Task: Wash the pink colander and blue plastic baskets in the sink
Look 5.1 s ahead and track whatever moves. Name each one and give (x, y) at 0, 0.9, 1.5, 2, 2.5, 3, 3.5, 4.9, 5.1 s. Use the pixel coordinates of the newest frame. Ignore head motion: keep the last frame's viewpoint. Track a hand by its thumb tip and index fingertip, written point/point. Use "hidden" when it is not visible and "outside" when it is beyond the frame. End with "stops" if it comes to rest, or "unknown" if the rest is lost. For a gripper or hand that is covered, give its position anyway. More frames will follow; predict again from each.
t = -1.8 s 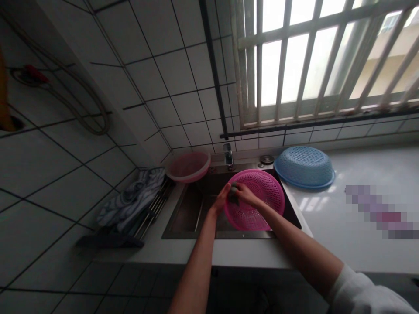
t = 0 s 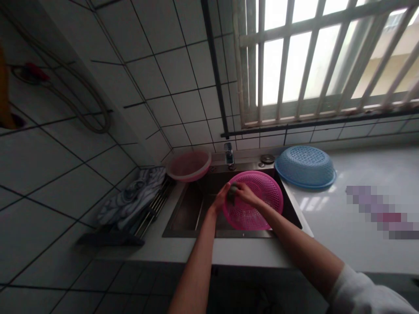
green scouring sponge: (231, 194) (235, 189) (228, 202) (230, 200) (230, 197) (227, 202) (231, 193) (226, 204) (234, 190)
right hand: (233, 192)/(231, 192) (235, 188)/(233, 188) (229, 200)/(228, 201) (231, 200)/(228, 200) (229, 197)/(228, 198) (229, 200)/(227, 200) (233, 192)/(231, 192) (228, 203)/(227, 204) (232, 192)/(231, 193)

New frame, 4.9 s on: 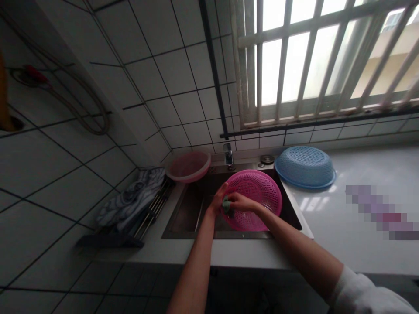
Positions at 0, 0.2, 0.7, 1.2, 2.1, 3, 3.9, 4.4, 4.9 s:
green scouring sponge: (226, 205) (234, 191) (230, 200) (231, 197) (230, 195) (233, 194) (233, 190) (228, 200) (230, 196)
right hand: (228, 204)/(226, 205) (231, 193)/(230, 194) (230, 199)/(228, 200) (230, 194)/(229, 195) (231, 193)/(230, 194) (232, 194)/(230, 194) (232, 192)/(230, 192) (229, 196)/(229, 197) (232, 193)/(230, 194)

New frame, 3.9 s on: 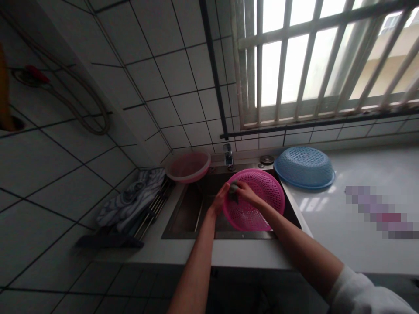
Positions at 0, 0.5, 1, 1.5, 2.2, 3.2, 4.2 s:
green scouring sponge: (233, 190) (228, 200) (230, 196) (238, 185) (227, 200) (235, 188) (227, 200)

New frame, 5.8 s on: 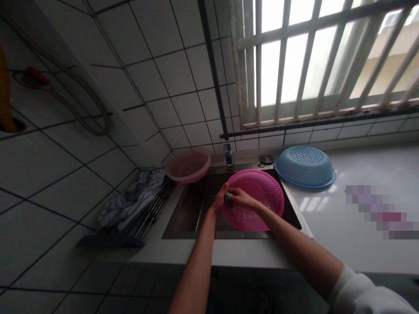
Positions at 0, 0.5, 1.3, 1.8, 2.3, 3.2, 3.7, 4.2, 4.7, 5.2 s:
green scouring sponge: (228, 198) (227, 201) (233, 192) (234, 189) (228, 198) (228, 204) (233, 191) (236, 187) (234, 189) (227, 202)
right hand: (229, 197)/(228, 197) (228, 204)/(226, 204) (233, 192)/(231, 192) (233, 189)/(232, 188) (230, 199)/(229, 200) (230, 204)/(228, 203) (233, 193)/(232, 193) (234, 188)/(233, 188) (234, 189)/(232, 189) (229, 201)/(228, 201)

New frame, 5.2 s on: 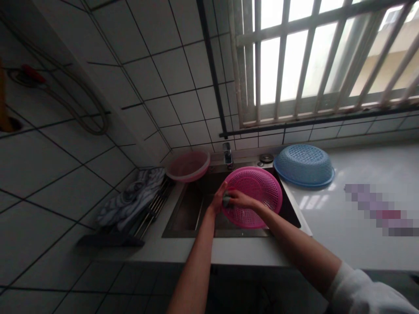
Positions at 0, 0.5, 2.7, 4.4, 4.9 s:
green scouring sponge: (227, 201) (227, 199) (233, 204) (233, 193) (229, 202)
right hand: (228, 199)/(227, 200) (228, 199)/(227, 199) (234, 205)/(233, 204) (235, 188)/(233, 186) (233, 205)/(231, 204)

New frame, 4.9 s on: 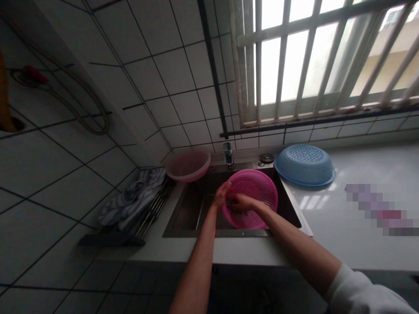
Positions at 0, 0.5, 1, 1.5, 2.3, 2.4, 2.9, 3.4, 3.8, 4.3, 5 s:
pink plastic colander: (249, 200) (246, 200) (238, 204) (235, 204) (239, 210) (238, 205) (234, 202) (239, 202) stops
green scouring sponge: (230, 201) (231, 176) (243, 180) (242, 186) (235, 189) (243, 189) (245, 187) (250, 186) (249, 185) (252, 186) (245, 184)
left hand: (229, 183)/(232, 183) (229, 183)/(232, 180) (229, 192)/(229, 185) (221, 190)/(227, 179) (228, 189)/(232, 189) (223, 188)/(226, 186) (220, 188)/(224, 185) (222, 189)/(227, 185) (222, 188)/(227, 184) (224, 189)/(229, 185) (226, 189)/(229, 181)
right hand: (233, 205)/(231, 204) (239, 182)/(231, 175) (246, 180)/(241, 178) (244, 181)/(238, 176) (241, 188)/(233, 184) (245, 184)/(238, 180) (247, 183)/(241, 178) (251, 183)/(245, 178) (251, 182)/(246, 177) (252, 183)/(246, 177) (247, 183)/(241, 180)

